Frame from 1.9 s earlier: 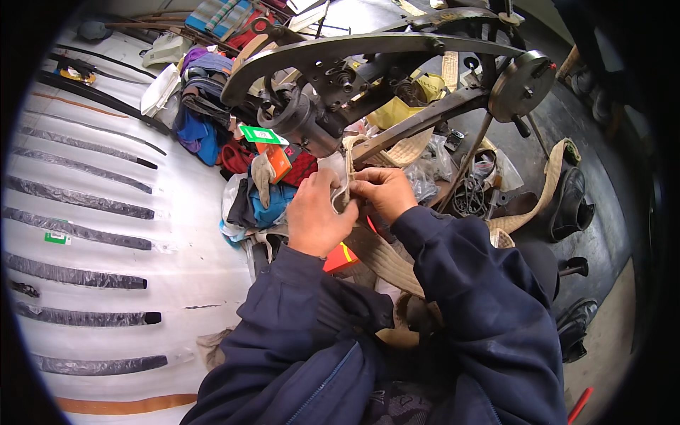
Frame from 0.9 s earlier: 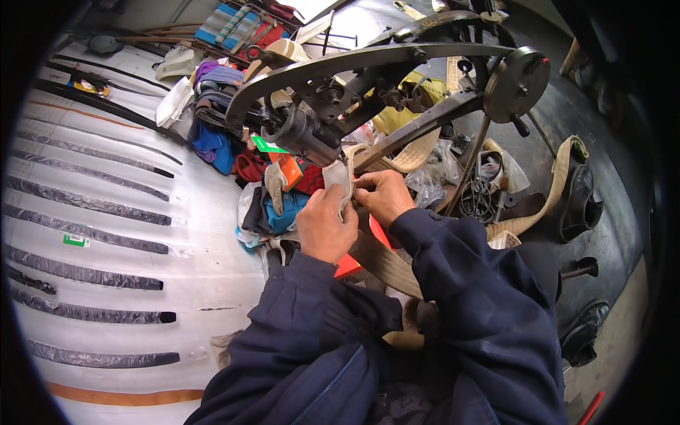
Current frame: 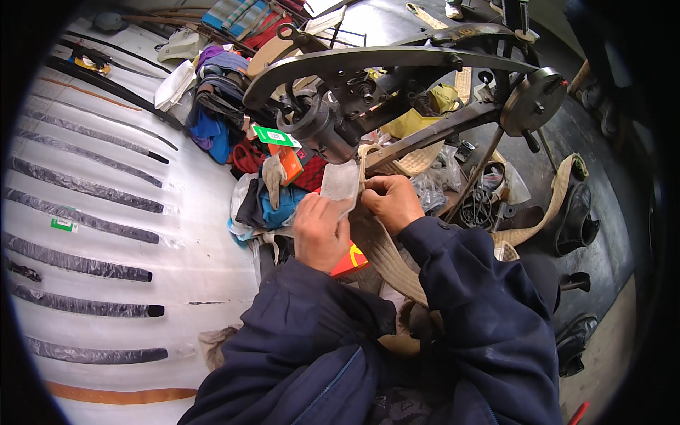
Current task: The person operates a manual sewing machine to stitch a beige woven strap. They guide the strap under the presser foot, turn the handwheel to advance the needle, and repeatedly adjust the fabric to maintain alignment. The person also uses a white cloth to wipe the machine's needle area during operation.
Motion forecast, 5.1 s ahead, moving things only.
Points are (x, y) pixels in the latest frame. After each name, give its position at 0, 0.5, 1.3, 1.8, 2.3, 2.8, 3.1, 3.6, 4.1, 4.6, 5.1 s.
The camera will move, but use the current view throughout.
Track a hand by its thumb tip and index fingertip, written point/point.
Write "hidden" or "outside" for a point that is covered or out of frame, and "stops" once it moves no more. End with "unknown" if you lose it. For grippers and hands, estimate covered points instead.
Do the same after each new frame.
beige woven strap: (389, 263) (389, 265) (386, 268) (386, 268) (388, 268) (387, 269) (389, 273) (403, 285) (408, 292) (403, 279) (407, 280)
white cloth patch: (340, 184) (340, 184) (341, 184) (342, 184) (341, 186) (341, 186) (340, 187) (342, 197) (345, 197) (341, 192) (346, 189)
left hand: (340, 214)/(347, 202) (347, 219)/(357, 205) (341, 215)/(349, 202) (340, 211)/(346, 201) (342, 216)/(352, 203) (349, 221)/(356, 207) (350, 221)/(357, 207) (373, 264)/(373, 252) (355, 221)/(387, 194) (362, 191)/(371, 186) (366, 188)/(371, 184)
right hand: (365, 195)/(362, 194) (368, 195)/(363, 193) (362, 183)/(365, 194) (365, 180)/(366, 194) (362, 190)/(363, 196) (363, 189)/(363, 194) (359, 191)/(361, 196) (363, 190)/(365, 197) (370, 189)/(375, 202) (375, 197)/(375, 200) (377, 199)/(377, 200)

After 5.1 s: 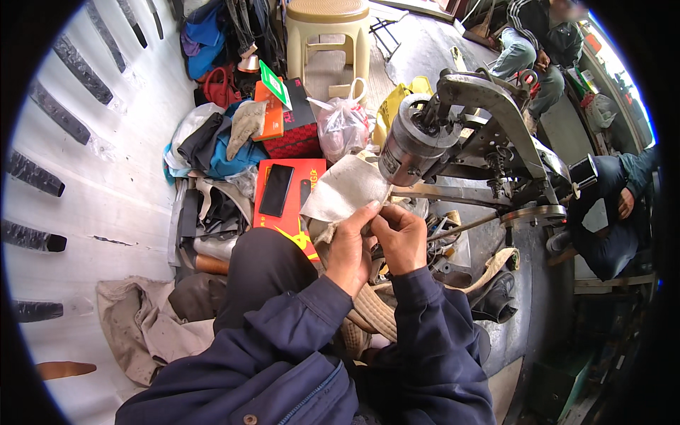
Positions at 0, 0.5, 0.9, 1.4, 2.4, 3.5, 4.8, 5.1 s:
beige woven strap: (374, 309) (375, 311) (377, 305) (380, 307) (386, 304) (385, 295) stops
right hand: (374, 219)/(370, 218) (426, 209)/(438, 187) (418, 185)/(419, 181) (502, 239)/(515, 234) (557, 218)/(558, 225) (539, 224)/(542, 229) (521, 226)/(523, 226) (526, 221)/(522, 221)

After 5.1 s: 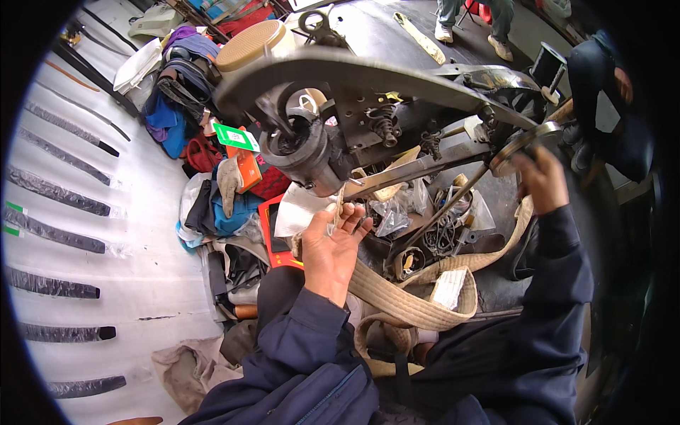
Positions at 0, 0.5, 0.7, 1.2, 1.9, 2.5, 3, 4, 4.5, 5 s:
right hand: (523, 157)/(521, 159) (501, 176)/(502, 176) (537, 149)/(534, 148) (512, 167)/(509, 163) (508, 167)/(509, 162) (510, 174)/(507, 168) (498, 182)/(499, 177) (546, 151)/(548, 149) (552, 145)/(555, 147) (538, 150)/(537, 150)

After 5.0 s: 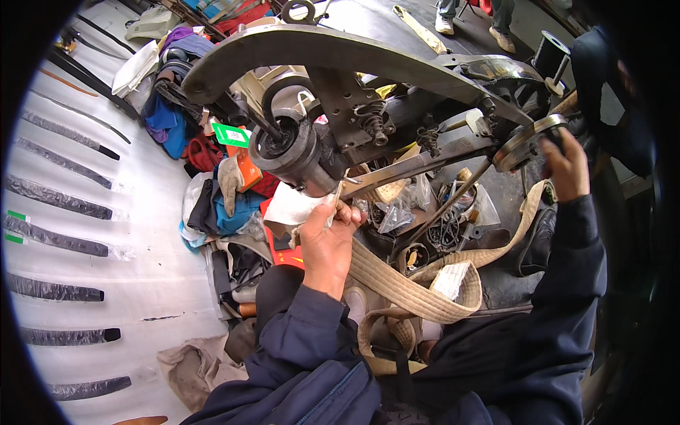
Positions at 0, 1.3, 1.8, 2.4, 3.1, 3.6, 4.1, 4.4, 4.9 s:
beige woven strap: (386, 282) (385, 290) (372, 286) (354, 296) stops
white cloth patch: (296, 206) (307, 202) (315, 201) (320, 192) (318, 195) (318, 195) (324, 192) (319, 188) (316, 194)
left hand: (328, 201)/(338, 215) (316, 194)/(343, 211) (323, 249)/(335, 254) (326, 226)/(319, 219) (317, 227)/(307, 216) (319, 230)/(301, 230) (324, 231)/(332, 219) (332, 221)/(327, 215) (331, 222)/(325, 216)
right hand: (542, 144)/(542, 144) (470, 196)/(472, 198) (345, 235)/(340, 203) (341, 234)/(343, 229) (339, 219)/(346, 236) (347, 242)/(355, 229) (346, 237)/(352, 228) (344, 233)/(352, 222) (342, 238)/(333, 230)

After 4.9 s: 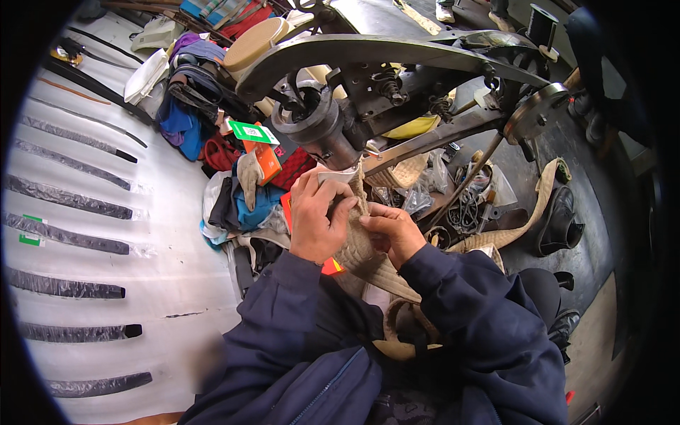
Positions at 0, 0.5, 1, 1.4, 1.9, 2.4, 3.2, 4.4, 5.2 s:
beige woven strap: (379, 272) (378, 266) (356, 253) (399, 270) (404, 269) (342, 254) (365, 265) (369, 271) (371, 274)
white cloth patch: (336, 177) (331, 189) (324, 186) (298, 184) (302, 191) (310, 187) (329, 186) (328, 185) (334, 173)
left hand: (353, 201)/(347, 194) (342, 213)/(321, 190) (327, 221)/(335, 207) (298, 207)/(314, 195) (306, 209)/(318, 195) (316, 215)/(326, 201) (324, 210)/(331, 195) (330, 206)/(324, 213) (327, 197)/(320, 187)
right hand: (364, 216)/(355, 211) (360, 224)/(353, 211) (353, 219)/(347, 199) (335, 222)/(342, 196) (330, 212)/(334, 191) (334, 210)/(336, 187) (358, 205)/(351, 210) (360, 199)/(368, 224) (360, 199)/(360, 216)

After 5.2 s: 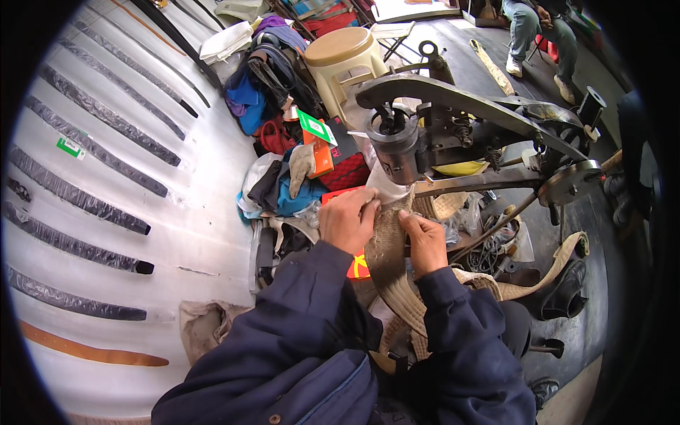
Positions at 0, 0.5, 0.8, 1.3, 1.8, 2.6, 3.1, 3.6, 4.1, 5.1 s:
left hand: (375, 204)/(371, 194) (383, 226)/(381, 212) (384, 212)/(380, 208) (378, 212)/(380, 209) (381, 209)/(380, 211) (393, 215)/(400, 207) (397, 213)/(398, 208) (396, 214)/(398, 209) (389, 212)/(387, 200) (384, 228)/(394, 222)
right hand: (402, 215)/(397, 230) (406, 213)/(405, 235) (406, 216)/(405, 233) (408, 215)/(406, 235) (399, 223)/(404, 240) (399, 221)/(398, 237) (396, 228)/(400, 241) (404, 219)/(400, 230) (408, 218)/(412, 233) (409, 218)/(406, 227)

